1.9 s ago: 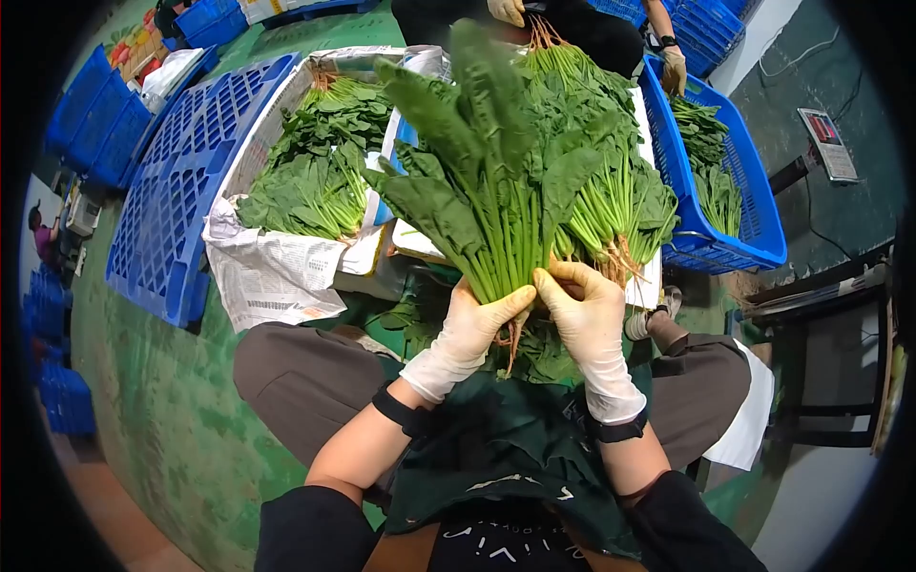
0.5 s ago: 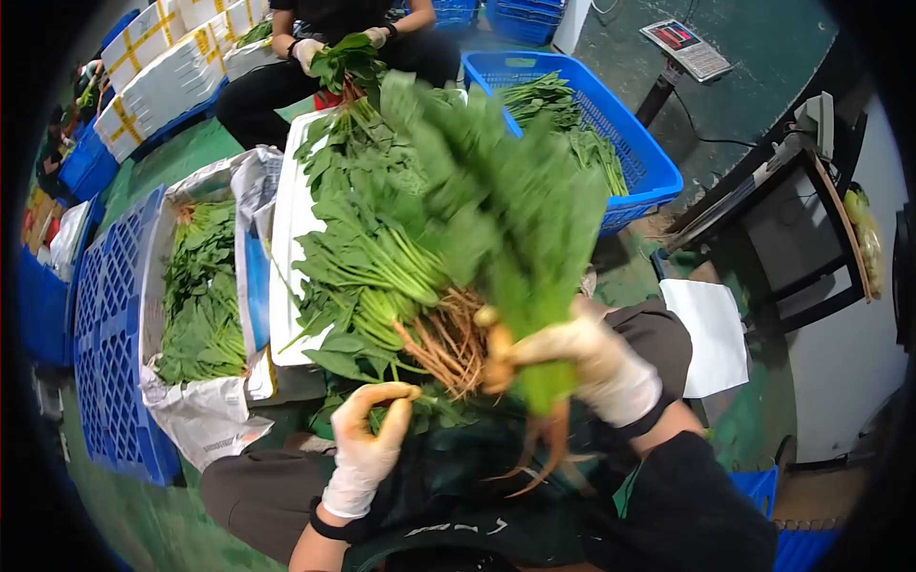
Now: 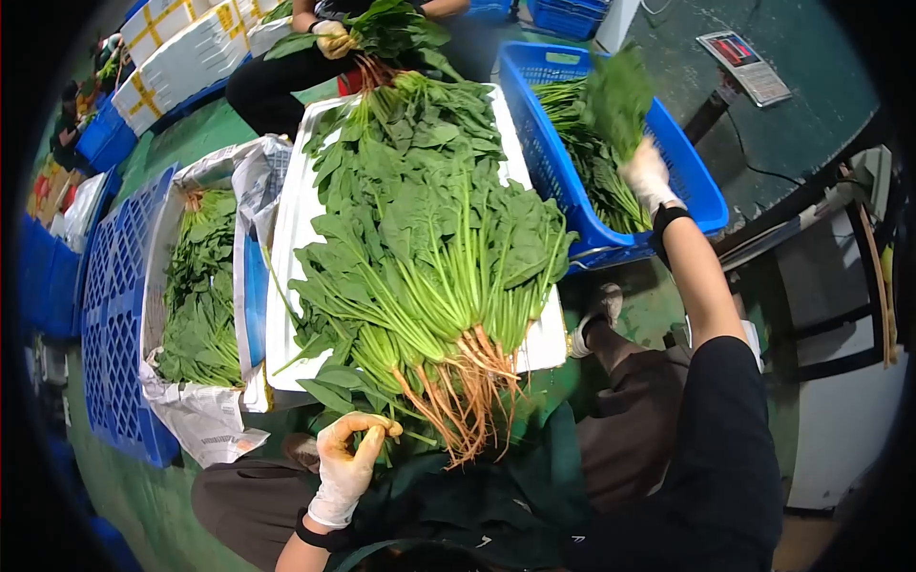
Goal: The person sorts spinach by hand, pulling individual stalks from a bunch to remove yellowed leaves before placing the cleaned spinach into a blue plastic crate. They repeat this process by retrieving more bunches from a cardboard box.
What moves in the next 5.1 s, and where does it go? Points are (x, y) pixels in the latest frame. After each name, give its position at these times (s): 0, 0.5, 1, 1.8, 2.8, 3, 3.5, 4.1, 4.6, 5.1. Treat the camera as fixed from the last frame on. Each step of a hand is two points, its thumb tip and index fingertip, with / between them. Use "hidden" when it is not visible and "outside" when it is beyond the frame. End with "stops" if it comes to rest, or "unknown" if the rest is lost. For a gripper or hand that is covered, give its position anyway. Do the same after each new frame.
bunch of spinach: hidden hidden (354, 297) (293, 378) (268, 377) (271, 381) (276, 389) (277, 376) (287, 386) (281, 387)
left hand: (378, 427)/(384, 428) (379, 431)/(387, 426) (377, 459)/(395, 416) (349, 421)/(349, 381) (344, 418)/(360, 394) (349, 431)/(370, 406) (342, 421)/(361, 415) (321, 401)/(343, 389) (349, 406)/(366, 392) (343, 410)/(359, 394)
right hand: (620, 167)/(646, 144) (490, 282)/(503, 263) (420, 354)/(453, 333) (411, 389)/(422, 389) (368, 457)/(383, 431) (380, 452)/(391, 434) (383, 436)/(386, 423) (445, 333)/(464, 297) (387, 363)/(406, 331) (436, 292)/(446, 283)

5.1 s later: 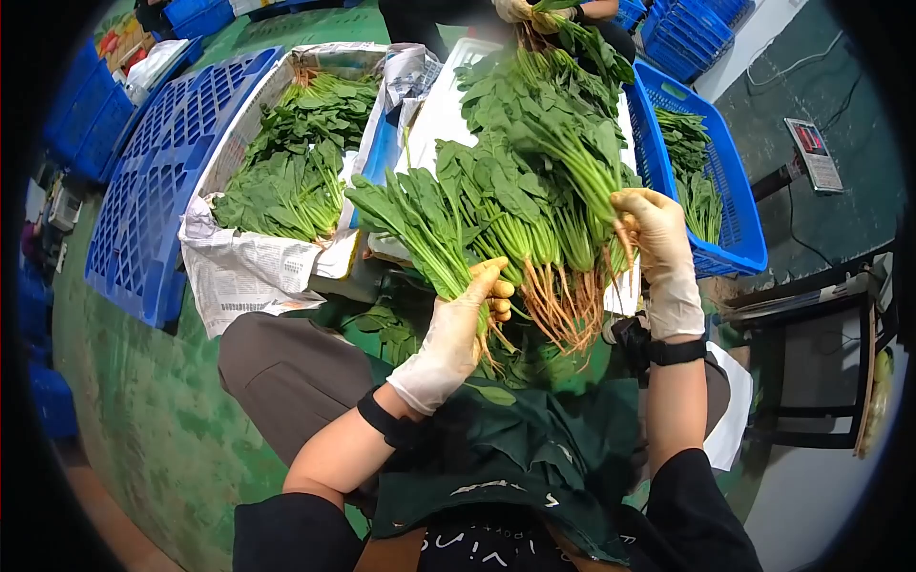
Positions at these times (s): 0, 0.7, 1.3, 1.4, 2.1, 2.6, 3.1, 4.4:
bunch of spinach: (425, 233) (463, 232) (457, 239) (455, 236) (465, 230) (457, 227) (464, 225) (434, 209)
left hand: (491, 269)/(501, 264) (520, 276)/(521, 263) (517, 296)/(510, 265) (515, 294)/(505, 261) (498, 263)/(503, 261) (483, 274)/(498, 270) (487, 269)/(513, 267) (492, 270)/(495, 247)
right hand: (617, 194)/(614, 196) (539, 292)/(550, 294) (522, 264)/(539, 266) (521, 264)/(531, 270) (558, 285)/(560, 283) (603, 244)/(594, 240) (627, 254)/(607, 248) (590, 219)/(614, 208)

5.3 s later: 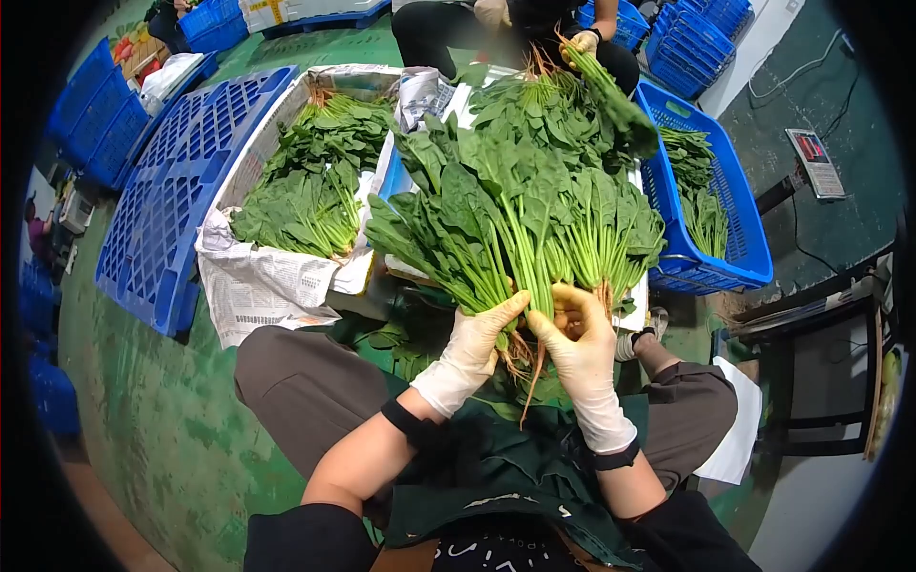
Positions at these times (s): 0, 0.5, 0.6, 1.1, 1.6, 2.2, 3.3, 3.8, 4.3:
bunch of spinach: (472, 229) (457, 239) (458, 229) (458, 232) (437, 208) (421, 196) (479, 226) (511, 214) (510, 258)
left hand: (523, 297)/(518, 280) (498, 283)/(515, 270) (499, 284)/(516, 268) (510, 292)/(517, 275) (485, 280)/(491, 252) (461, 265)/(461, 232) (522, 302)/(521, 279) (539, 329)/(541, 298) (552, 359)/(544, 309)
right hand: (540, 313)/(562, 288) (592, 328)/(579, 327) (594, 342)/(570, 347) (521, 330)/(540, 300) (589, 303)/(597, 286) (580, 286)/(603, 263) (538, 322)/(549, 308) (596, 308)/(599, 279) (487, 343)/(577, 263)

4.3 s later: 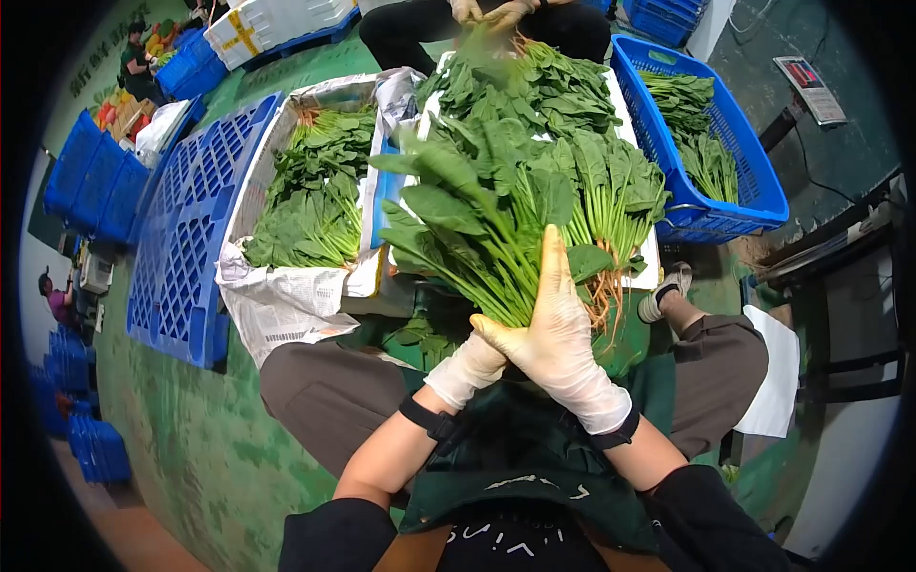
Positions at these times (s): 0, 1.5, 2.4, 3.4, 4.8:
bunch of spinach: (487, 236) (700, 156) (718, 158) hidden hidden
bunch of spinach: hidden hidden hidden (521, 237) (466, 229)
left hand: (554, 330)/(542, 281) (479, 237)/(487, 241) (578, 318)/(586, 252) (576, 277)/(593, 276) (513, 255)/(541, 247)
right hand: (483, 322)/(557, 229) (690, 197)/(690, 193) (591, 253)/(619, 242) (583, 314)/(577, 327) (547, 279)/(560, 261)

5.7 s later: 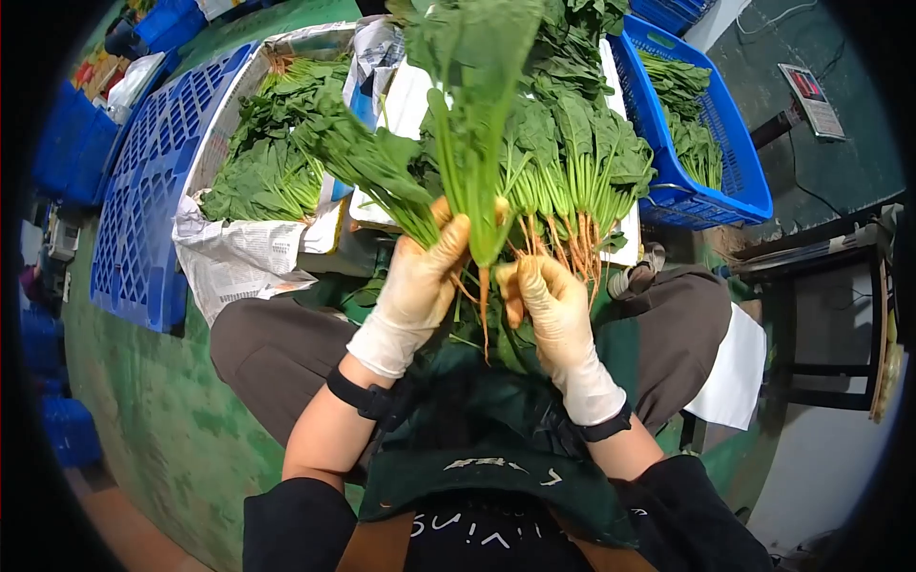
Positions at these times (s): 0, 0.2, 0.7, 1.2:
bunch of spinach: (437, 164) (456, 164) (425, 179) (461, 161)
left hand: (460, 217)/(482, 194) (476, 230)/(484, 204) (452, 222)/(476, 216) (470, 233)/(491, 231)
right hand: (521, 265)/(503, 274) (500, 243)/(499, 247) (505, 255)/(493, 252) (483, 266)/(492, 264)

